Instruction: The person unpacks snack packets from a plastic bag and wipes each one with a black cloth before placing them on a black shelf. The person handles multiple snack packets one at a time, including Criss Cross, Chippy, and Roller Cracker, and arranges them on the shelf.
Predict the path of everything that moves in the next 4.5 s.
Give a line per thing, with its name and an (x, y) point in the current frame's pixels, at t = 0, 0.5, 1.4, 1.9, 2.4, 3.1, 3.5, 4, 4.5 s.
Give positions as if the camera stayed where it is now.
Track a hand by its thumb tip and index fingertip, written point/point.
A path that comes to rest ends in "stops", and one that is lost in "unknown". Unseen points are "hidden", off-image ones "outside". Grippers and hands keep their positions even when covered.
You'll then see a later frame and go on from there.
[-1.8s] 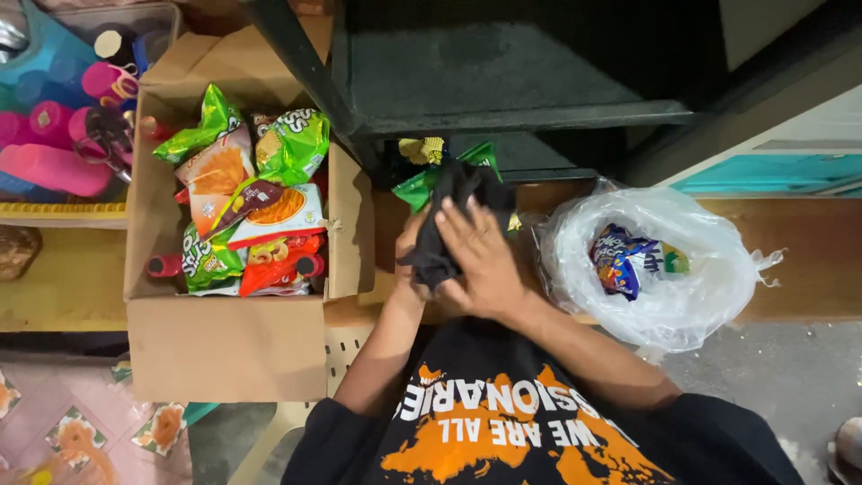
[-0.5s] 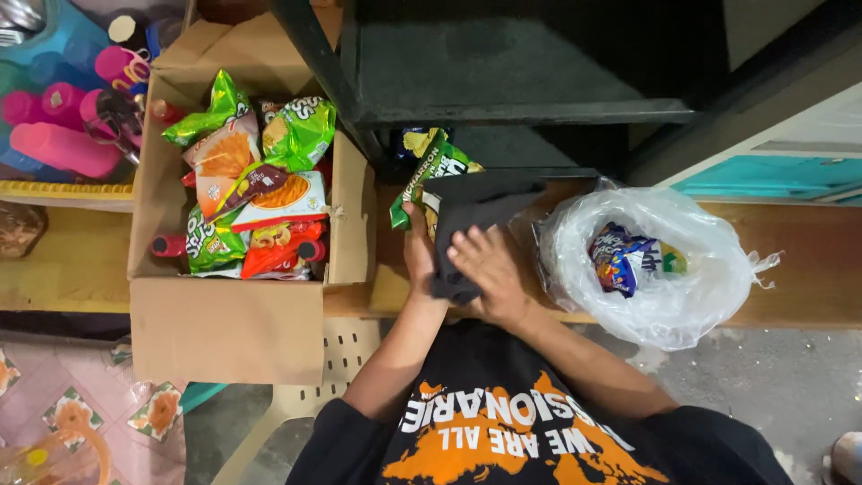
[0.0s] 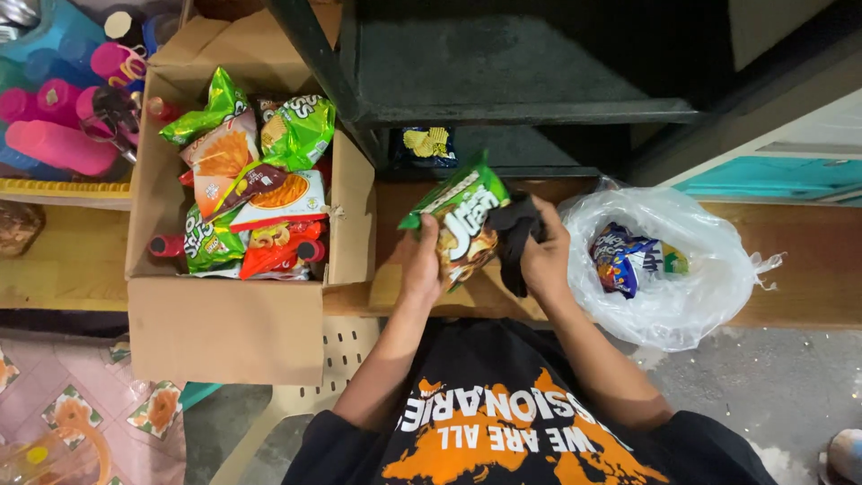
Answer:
black cloth: (516, 236) (540, 237) (492, 270) (528, 205) (507, 202) (542, 212) (540, 191) (511, 213) (554, 185)
green Mang Juan snack packet: (462, 226) (492, 247) (457, 277) (469, 217) (461, 214) (475, 213) (476, 221) (461, 189) (461, 198)
left hand: (443, 208)/(447, 202) (494, 232)/(460, 209) (475, 287)/(472, 241) (498, 261)/(471, 212) (483, 224)/(471, 201) (483, 229)/(466, 201) (490, 234)/(472, 206) (475, 196)/(457, 177) (455, 199)/(443, 181)
right hand: (514, 219)/(523, 194) (530, 233)/(521, 223) (484, 271)/(480, 239) (530, 197)/(528, 207) (526, 225)/(519, 141) (549, 246)/(540, 150) (538, 176)/(540, 162) (530, 224)/(523, 176) (543, 176)/(546, 167)

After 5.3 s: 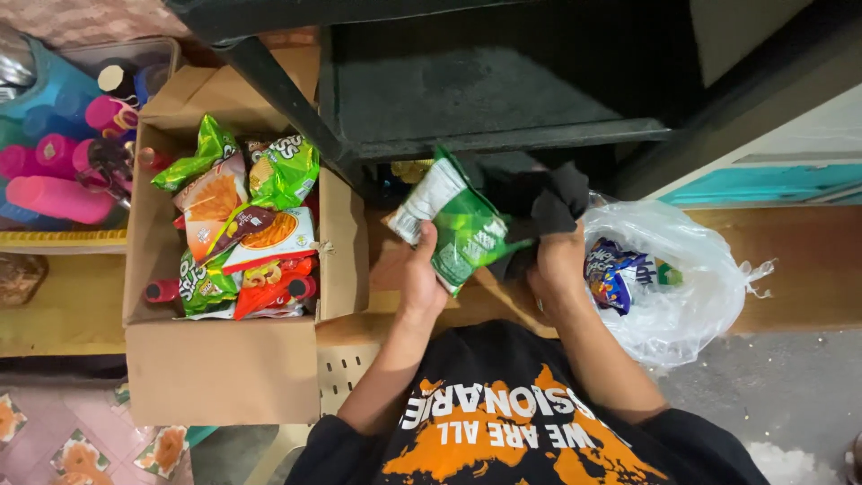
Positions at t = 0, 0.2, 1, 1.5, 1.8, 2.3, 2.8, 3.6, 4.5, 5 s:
black cloth: (550, 205) (475, 269) (464, 244) (439, 277) (501, 212) (589, 219) (610, 219) (580, 216) (617, 311) (629, 323)
green Mang Juan snack packet: (451, 222) (452, 229) (466, 190) (446, 197) (438, 210) (513, 241) (539, 256) (570, 178) (556, 158) (556, 158)
white plastic bag: (653, 283) (653, 283) (653, 283) (653, 283) (653, 283) (653, 283) (653, 283) (653, 283) (630, 271) (614, 278)
left hand: (429, 216)/(436, 205) (444, 230)/(463, 228) (450, 225)/(452, 213) (411, 210)/(444, 207) (401, 217)/(430, 195) (516, 282)/(530, 247) (516, 276)/(488, 226) (541, 180)/(535, 178) (583, 288)/(608, 263) (634, 284)/(616, 278)
right hand: (513, 216)/(515, 210) (471, 285)/(467, 223) (438, 286)/(431, 235) (434, 336)/(411, 283) (498, 223)/(508, 172) (558, 218)/(536, 216) (552, 215)/(575, 204) (570, 219)/(597, 208) (622, 316)/(630, 296) (635, 305)/(646, 287)

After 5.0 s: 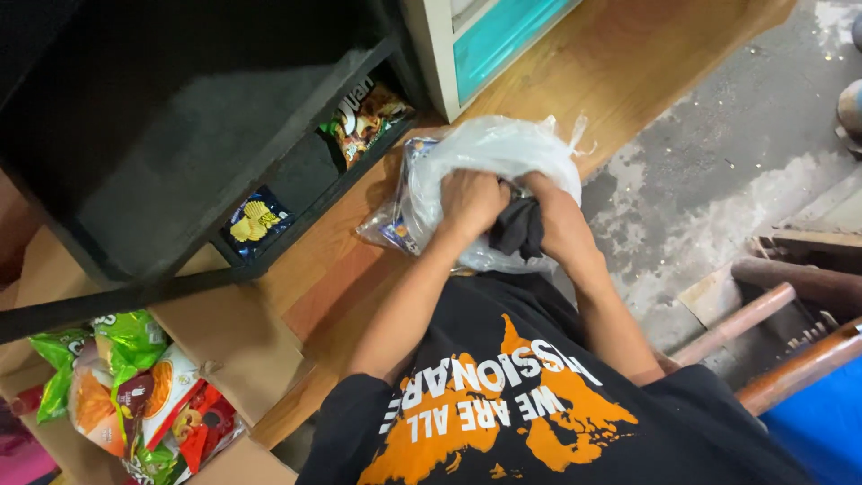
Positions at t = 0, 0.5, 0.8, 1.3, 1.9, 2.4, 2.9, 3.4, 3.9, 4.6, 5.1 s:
black cloth: (517, 226) (538, 198) (542, 168) (502, 168) (519, 128) (486, 172) (523, 146) (390, 276) (385, 249) (293, 322) (302, 304)
green and yellow Chippy packet: hidden hidden hidden hidden (462, 168) (438, 166) (446, 183) (422, 311) (325, 275) (319, 287) (315, 295)
white plastic bag: (493, 186) (494, 183) (483, 191) (473, 192) (496, 171) (528, 162) stops
left hand: (504, 185)/(491, 187) (503, 191)/(507, 169) (505, 220)/(514, 226) (492, 216)/(495, 225) (447, 231)/(445, 233) (422, 196)/(424, 185) (424, 215)/(409, 192) (371, 281)/(374, 281) (357, 319)/(311, 272) (334, 294)/(298, 272) (342, 300)/(290, 274)
right hand: (509, 209)/(511, 183) (530, 190)/(537, 157) (537, 146)/(535, 142) (492, 152)/(504, 128) (521, 136)/(522, 115) (483, 174)/(495, 155) (536, 137)/(530, 111) (399, 300)/(363, 243) (377, 239)/(378, 213) (314, 365)/(288, 324) (332, 364)/(275, 294)

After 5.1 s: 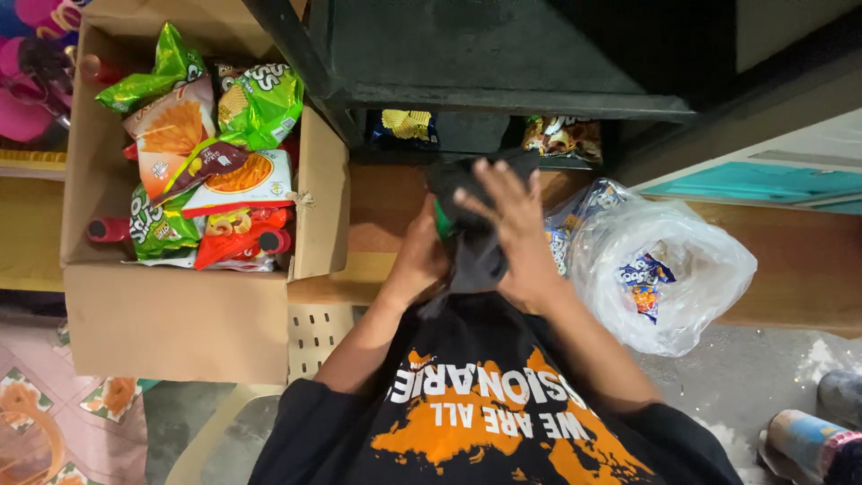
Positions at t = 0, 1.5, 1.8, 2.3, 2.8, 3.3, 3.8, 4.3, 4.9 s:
black cloth: (478, 222) (549, 192) (455, 225) (428, 225) (496, 190) (430, 257) (475, 231) (521, 204) (562, 199)
green and yellow Chippy packet: (443, 218) (492, 239) (471, 149) (440, 153) (440, 198) (460, 169) (449, 181) (458, 190) (474, 173)
left hand: (472, 244)/(464, 188) (502, 262)/(503, 218) (458, 200)/(457, 183) (440, 198)/(438, 179) (423, 190)/(406, 149) (450, 191)/(451, 181) (446, 197)/(462, 195) (451, 183)/(467, 180) (461, 169)/(465, 167)
right hand: (459, 288)/(456, 194) (593, 152)/(554, 170) (423, 290)/(415, 219) (406, 283)/(406, 216) (491, 184)/(501, 136) (440, 316)/(419, 246) (460, 286)/(451, 223) (509, 191)/(515, 165) (552, 181)/(549, 177)

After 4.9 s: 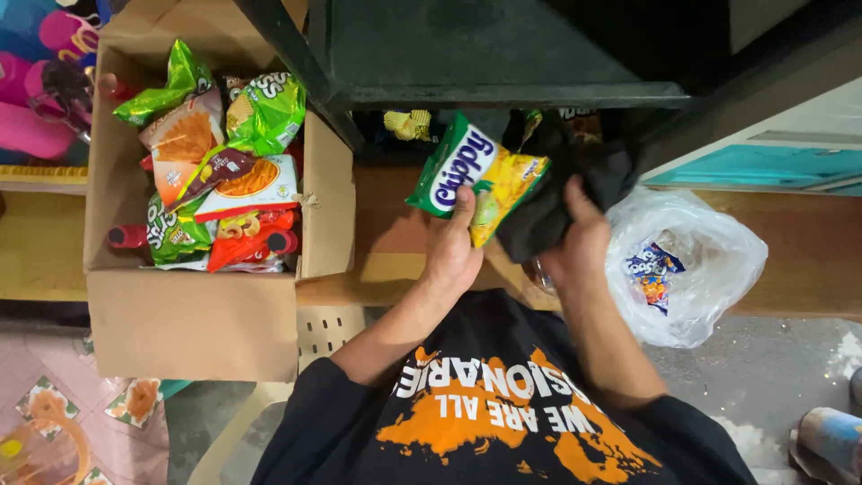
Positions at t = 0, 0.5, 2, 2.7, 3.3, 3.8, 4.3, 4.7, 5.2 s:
black cloth: (566, 199) (540, 212) (581, 172) (488, 221) (558, 197) (571, 199) (552, 186) (537, 200) (532, 203)
green and yellow Chippy packet: (477, 178) (457, 189) (486, 233) (487, 231) (488, 230) (484, 225) (473, 213) (463, 204) (463, 212)
left hand: (464, 174)/(468, 172) (459, 183)/(463, 184) (501, 245)/(485, 193) (501, 243)/(496, 188) (504, 242)/(477, 195) (487, 218)/(464, 182) (481, 201)/(456, 173) (469, 186)/(447, 164) (468, 202)/(452, 175)
right hand: (555, 182)/(552, 178) (521, 248)/(526, 214) (563, 170)/(580, 145) (501, 240)/(484, 187) (532, 198)/(529, 193) (601, 136)/(556, 158) (518, 204)/(525, 217) (510, 211)/(519, 214) (511, 214)/(520, 214)

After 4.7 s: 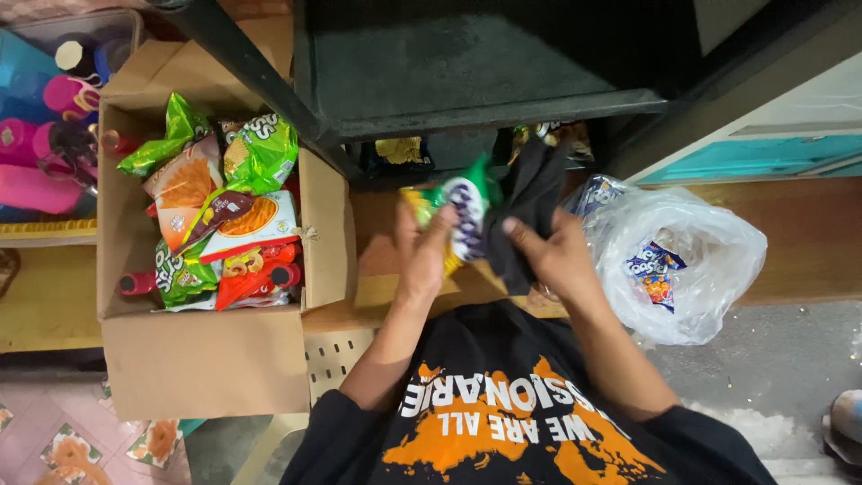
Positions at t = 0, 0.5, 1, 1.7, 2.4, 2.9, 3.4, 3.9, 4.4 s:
black cloth: (528, 209) (524, 211) (520, 197) (559, 183) (455, 238) (515, 202) (469, 203) (469, 206) (435, 234)
green and yellow Chippy packet: (455, 220) (457, 227) (449, 212) (484, 254) (432, 280) (467, 260) (464, 260) (443, 249) (440, 193)
left hand: (460, 202)/(437, 182) (460, 217)/(443, 192) (454, 206)/(427, 188) (467, 204)/(467, 184) (477, 230)/(479, 205) (457, 196)/(478, 199) (472, 243)/(460, 214) (430, 209)/(463, 187) (451, 212)/(466, 182)
right hand: (503, 221)/(512, 224) (504, 224)/(514, 223) (502, 225)/(515, 221) (558, 199)/(561, 201) (476, 282)/(461, 239) (493, 243)/(496, 211) (489, 242)/(484, 207) (484, 256)/(467, 223) (449, 281)/(439, 265)

